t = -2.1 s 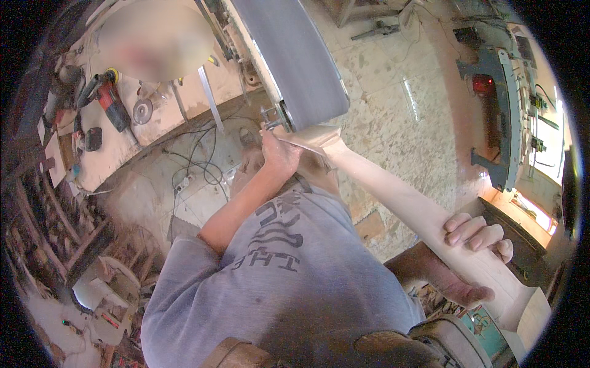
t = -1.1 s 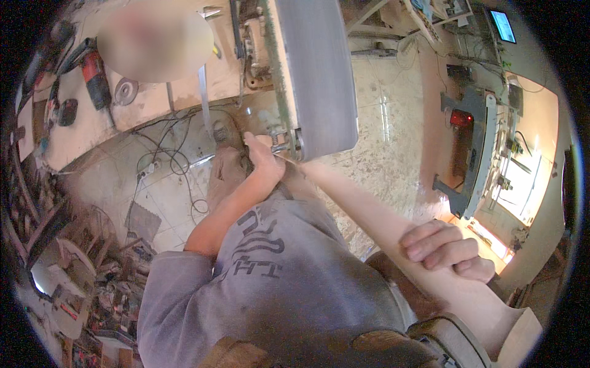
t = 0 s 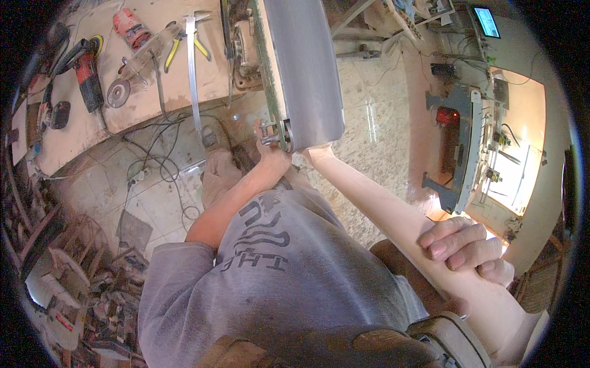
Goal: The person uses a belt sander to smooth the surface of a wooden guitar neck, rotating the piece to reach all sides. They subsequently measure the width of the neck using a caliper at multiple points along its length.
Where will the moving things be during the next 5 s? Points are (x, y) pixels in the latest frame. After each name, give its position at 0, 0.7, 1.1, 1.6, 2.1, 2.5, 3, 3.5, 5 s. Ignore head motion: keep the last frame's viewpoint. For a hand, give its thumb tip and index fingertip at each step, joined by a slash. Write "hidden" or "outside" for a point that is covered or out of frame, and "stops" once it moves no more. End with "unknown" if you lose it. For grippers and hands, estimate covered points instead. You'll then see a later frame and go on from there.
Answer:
wooden guitar neck: (396, 221) (402, 215) (403, 213) (406, 208) (406, 201) (410, 199) (413, 194) (413, 187) (416, 183)
left hand: (291, 151)/(290, 146) (281, 162)/(281, 159) (288, 157)/(286, 152) (275, 133)/(287, 132) (260, 126)/(279, 121) (253, 126)/(278, 120) (265, 128)/(280, 119) (255, 127)/(279, 118) (255, 127)/(284, 119)
right hand: (439, 333)/(495, 264) (459, 313)/(500, 256) (465, 306)/(507, 248) (472, 298)/(507, 241) (484, 296)/(507, 236) (489, 288)/(509, 228) (503, 271)/(512, 215) (509, 257)/(511, 203) (516, 240)/(519, 188)

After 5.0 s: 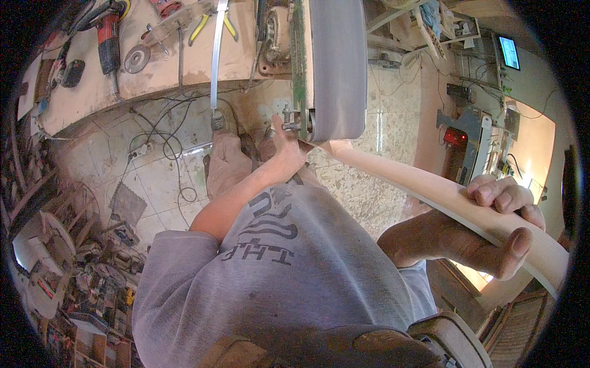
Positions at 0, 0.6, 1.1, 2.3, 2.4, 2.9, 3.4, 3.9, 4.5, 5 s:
wooden guitar neck: (430, 189) (429, 190) (429, 189) (430, 185) (431, 182) (432, 174) (431, 172) (359, 181) (362, 188) (383, 228)
left hand: (272, 114)/(302, 111) (273, 115)/(300, 113) (271, 117)/(297, 115) (289, 126)/(299, 117) (288, 124)/(300, 118) (276, 119)/(301, 117) (285, 122)/(305, 123) (228, 158)/(237, 150) (238, 171)/(248, 155) (266, 108)/(284, 106)
right hand: (525, 247)/(529, 202) (527, 246)/(521, 204) (525, 247)/(519, 203) (531, 245)/(523, 196) (534, 240)/(525, 192) (539, 226)/(536, 179) (542, 216)/(535, 175) (442, 208)/(437, 180) (424, 210)/(417, 191) (428, 303)/(452, 282)

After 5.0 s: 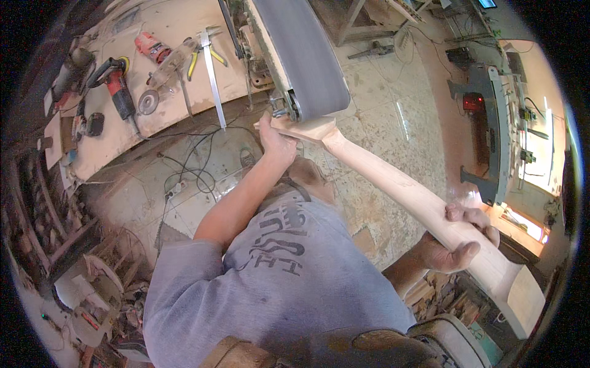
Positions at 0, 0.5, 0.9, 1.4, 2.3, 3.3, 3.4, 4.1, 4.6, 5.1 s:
wooden guitar neck: (401, 187) (396, 179) (396, 168) (400, 167) (404, 164) (409, 153) (410, 150) (415, 142) (419, 144) (417, 130)
left hand: (267, 114)/(283, 108) (274, 103)/(292, 95) (274, 106)/(292, 102) (274, 113)/(289, 106) (280, 111)/(290, 106) (278, 115)/(293, 106) (278, 114)/(294, 106) (282, 119)/(296, 112) stops
right hand: (474, 256)/(496, 224) (464, 262)/(519, 201) (473, 240)/(526, 167) (480, 207)/(539, 143) (480, 195)/(525, 128) (500, 165)/(521, 72) (503, 156)/(519, 68) (499, 126)/(517, 76) (493, 120)/(511, 72) (509, 101)/(514, 56)

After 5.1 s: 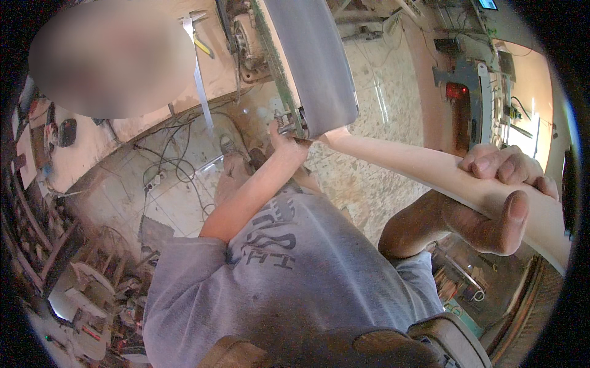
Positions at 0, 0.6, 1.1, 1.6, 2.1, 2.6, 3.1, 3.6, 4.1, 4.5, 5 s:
wooden guitar neck: (428, 167) (429, 160) (431, 156) (432, 151) (432, 147) (432, 146) (432, 142) stops
left hand: (275, 118)/(293, 110) (281, 115)/(296, 107) (281, 116)/(297, 108) (282, 116)/(298, 106) (281, 119)/(298, 109) (280, 117)/(300, 106) stops
right hand: (521, 224)/(543, 179) (520, 189)/(545, 162) (524, 183)/(546, 153) (514, 153)/(543, 155) (528, 153)/(543, 137) (526, 154)/(538, 134) (522, 157)/(529, 136) (522, 156)/(526, 144) (518, 156)/(528, 139) (516, 154)/(529, 141) (513, 153)/(528, 137)

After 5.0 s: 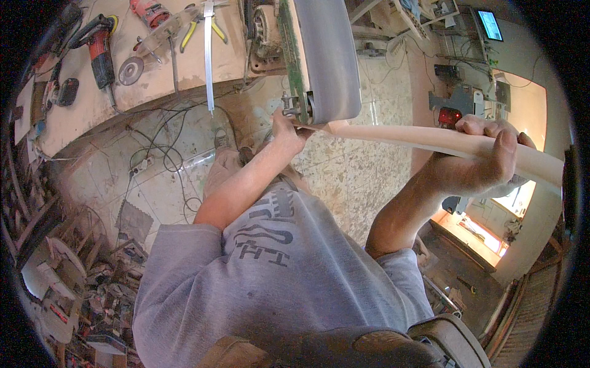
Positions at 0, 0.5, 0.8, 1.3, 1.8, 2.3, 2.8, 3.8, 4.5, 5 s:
wooden guitar neck: (431, 139) (431, 140) (430, 139) (377, 157) (292, 156) (315, 173) (342, 164) (395, 202) (393, 194) (385, 190)
left hand: (281, 106)/(301, 100) (281, 105)/(304, 99) (279, 105)/(303, 99) (247, 124)/(260, 120) (174, 196)/(178, 179) (190, 232)/(186, 225) (228, 197)/(243, 170) (266, 93)/(293, 98) (275, 97)/(291, 94) (273, 100)/(287, 95)
right hand: (506, 133)/(518, 129) (507, 134)/(515, 130) (505, 129)/(515, 135) (444, 170)/(454, 151) (386, 150)/(367, 141) (399, 164)/(393, 148) (407, 161)/(393, 153) (434, 254)/(458, 238) (445, 246)/(495, 237) (430, 234)/(501, 226)

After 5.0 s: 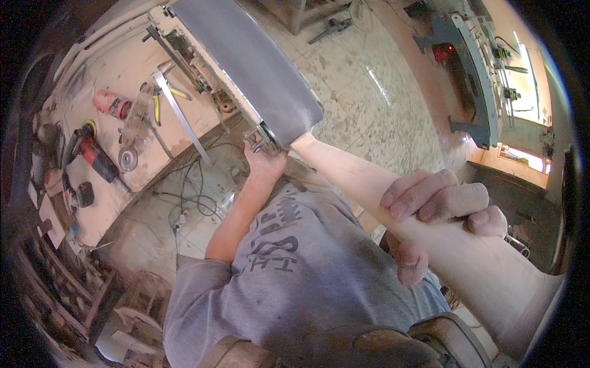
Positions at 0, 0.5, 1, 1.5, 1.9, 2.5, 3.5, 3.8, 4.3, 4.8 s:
wooden guitar neck: (373, 186) (386, 175) (390, 165) (389, 158) (393, 152) (399, 147) (396, 139) (397, 137) (339, 170) (274, 195)
left hand: (253, 131)/(264, 120) (250, 133)/(271, 119) (252, 133)/(274, 118) (261, 129)/(275, 118) (257, 132)/(278, 118) (260, 133)/(281, 117) (262, 130)/(282, 116) (263, 130)/(281, 116) (233, 177)/(244, 164) (189, 231)/(180, 221)
right hand: (395, 247)/(491, 219) (411, 242)/(491, 207) (422, 221)/(507, 176) (422, 210)/(490, 160) (426, 195)/(486, 147) (436, 174)/(505, 124) (429, 158)/(499, 104) (429, 154)/(494, 106) (436, 172)/(430, 144) (411, 177)/(377, 158)

